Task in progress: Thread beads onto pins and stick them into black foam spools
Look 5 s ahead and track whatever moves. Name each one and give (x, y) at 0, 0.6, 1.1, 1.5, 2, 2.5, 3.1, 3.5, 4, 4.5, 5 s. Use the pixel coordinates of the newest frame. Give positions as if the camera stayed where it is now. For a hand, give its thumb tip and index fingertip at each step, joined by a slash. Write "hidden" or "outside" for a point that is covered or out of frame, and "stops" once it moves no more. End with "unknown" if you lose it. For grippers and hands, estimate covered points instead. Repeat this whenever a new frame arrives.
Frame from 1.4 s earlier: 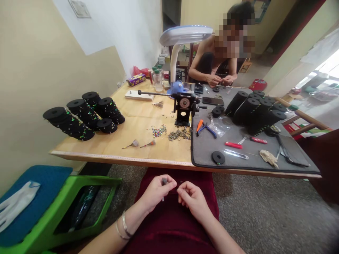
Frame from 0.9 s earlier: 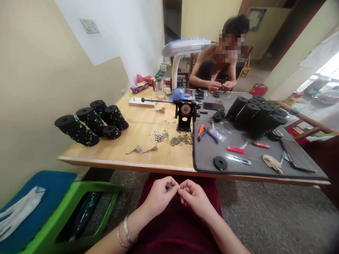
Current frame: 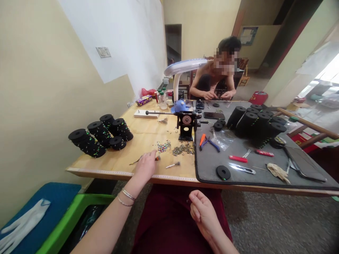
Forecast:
orange wire-loop bead bundle: (157, 158) (172, 196) (177, 204) (178, 204) (172, 203) (171, 202) (176, 206) (176, 207) (170, 207) (165, 194) (157, 159)
thin threading line: (188, 198) (182, 202) (181, 204) (182, 203) (182, 205) (180, 206) (181, 206) (185, 202) (181, 206) (186, 200) (186, 200)
left hand: (153, 159)/(158, 152) (174, 199)/(172, 199) (182, 207)/(180, 209) (183, 207)/(180, 209) (181, 204)/(179, 209) (180, 204)/(177, 209) (181, 208)/(180, 212) (182, 211)/(181, 214) (180, 207)/(182, 210) (171, 193)/(174, 194) (155, 162)/(157, 157)
right hand: (192, 192)/(192, 198) (187, 197)/(187, 204) (182, 200)/(184, 207) (182, 200)/(185, 207) (183, 201)/(185, 209) (181, 202)/(184, 211) (181, 202)/(184, 208) (185, 199)/(187, 203) (182, 203)/(185, 207) (182, 211)/(186, 214) (186, 199)/(189, 206)

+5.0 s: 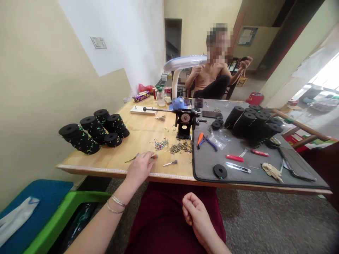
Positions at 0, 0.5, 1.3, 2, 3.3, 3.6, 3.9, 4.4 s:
grey wire-loop bead bundle with white stem: (172, 163) (172, 163) (172, 163) (172, 163) (177, 202) (177, 202) (176, 202) (172, 200)
left hand: (152, 160)/(154, 155) (182, 197)/(180, 200) (177, 192)/(177, 200) (134, 160)/(137, 155) (181, 204)/(176, 206) (182, 204)/(177, 206) (182, 203)/(177, 206) (178, 202)/(175, 205)
right hand: (183, 197)/(185, 203) (182, 201)/(184, 208) (177, 196)/(180, 200) (184, 194)/(185, 199) (180, 197)/(182, 203) (178, 198)/(182, 205) (179, 198)/(182, 204) (177, 205)/(179, 212)

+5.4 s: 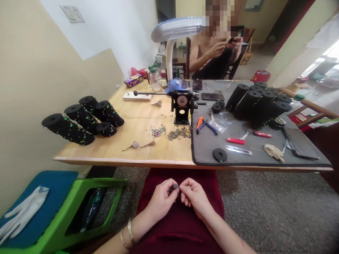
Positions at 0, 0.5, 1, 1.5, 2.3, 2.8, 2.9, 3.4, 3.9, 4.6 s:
grey wire-loop bead bundle with white stem: (175, 186) (175, 185) (170, 181) (161, 176) (170, 181) (169, 181) (169, 181) (174, 180) (177, 185) (173, 183)
left hand: (179, 189)/(178, 193) (180, 188)/(178, 191) (177, 182)/(178, 186) (169, 176)/(170, 177) (179, 181)/(178, 186) (179, 181)/(178, 187) (179, 182)/(178, 187) (179, 183)/(181, 178) (182, 186)/(177, 188) (181, 184)/(179, 188)
right hand: (179, 183)/(182, 189) (183, 181)/(187, 188) (177, 190)/(181, 193) (183, 188)/(186, 191) (176, 185)/(178, 185) (177, 186)/(180, 187) (177, 185)/(180, 188) (183, 179)/(187, 185) (178, 182)/(182, 187) (180, 182)/(183, 188)

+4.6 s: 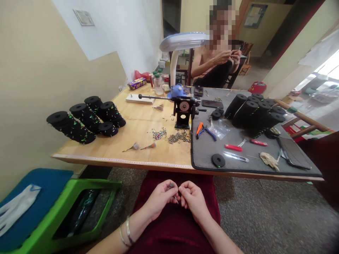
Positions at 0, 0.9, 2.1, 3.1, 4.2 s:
grey wire-loop bead bundle with white stem: (172, 186) (171, 184) (170, 184) (168, 185) (167, 179)
left hand: (180, 188)/(177, 191) (179, 187)/(176, 190) (179, 187)/(178, 191) (178, 188)/(177, 188) (176, 179)/(175, 184)

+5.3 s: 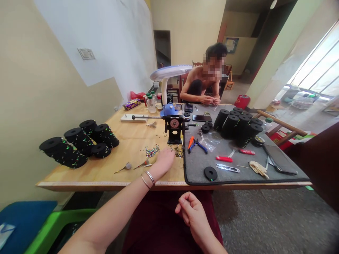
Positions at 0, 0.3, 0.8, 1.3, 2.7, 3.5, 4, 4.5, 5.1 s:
small dark bead: hidden (173, 175) (167, 203) (167, 204) (167, 205) (167, 205) (167, 205) (167, 205) hidden
left hand: (173, 156)/(175, 158) (173, 179)/(174, 177) (167, 203)/(166, 202) (165, 203)/(165, 202) (165, 204)/(166, 203) (166, 202)/(166, 204) (166, 203)/(166, 204) (167, 205)/(167, 207) (166, 201)/(165, 205)
right hand: (181, 196)/(182, 202) (180, 200)/(182, 206) (166, 208)/(172, 217) (165, 208)/(171, 216) (165, 209)/(171, 216) (165, 209)/(170, 216) (165, 208)/(170, 216) (166, 205)/(169, 214) (166, 206)/(169, 213)

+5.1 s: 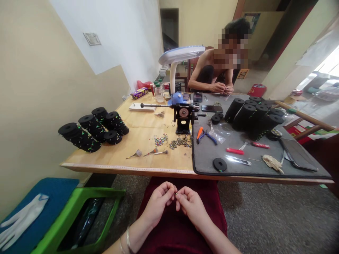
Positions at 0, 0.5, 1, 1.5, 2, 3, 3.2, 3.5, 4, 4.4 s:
grey wire-loop bead bundle with white stem: (163, 152) (163, 152) (163, 152) (163, 152) (163, 152) (174, 197) (174, 198) (175, 200) (174, 199) (172, 197)
thin threading line: (175, 193) (178, 193) (188, 190) (181, 192) (175, 195) hidden hidden hidden hidden hidden
left hand: (175, 188)/(174, 191) (172, 186)/(166, 189) (169, 183)/(163, 184) (179, 191)/(179, 198) (173, 188)/(174, 194) (179, 196)/(174, 198) (180, 198)/(175, 200) (181, 200)/(175, 202) (181, 199)/(177, 201) (179, 196)/(176, 199)
right hand: (176, 192)/(178, 198) (181, 194)/(179, 200) (191, 191)/(188, 195) (182, 198)/(178, 191) (174, 198)/(178, 205) (179, 194)/(183, 200) (178, 193)/(182, 200) (178, 196)/(181, 201) (179, 194)/(182, 199) (178, 198)/(182, 205)

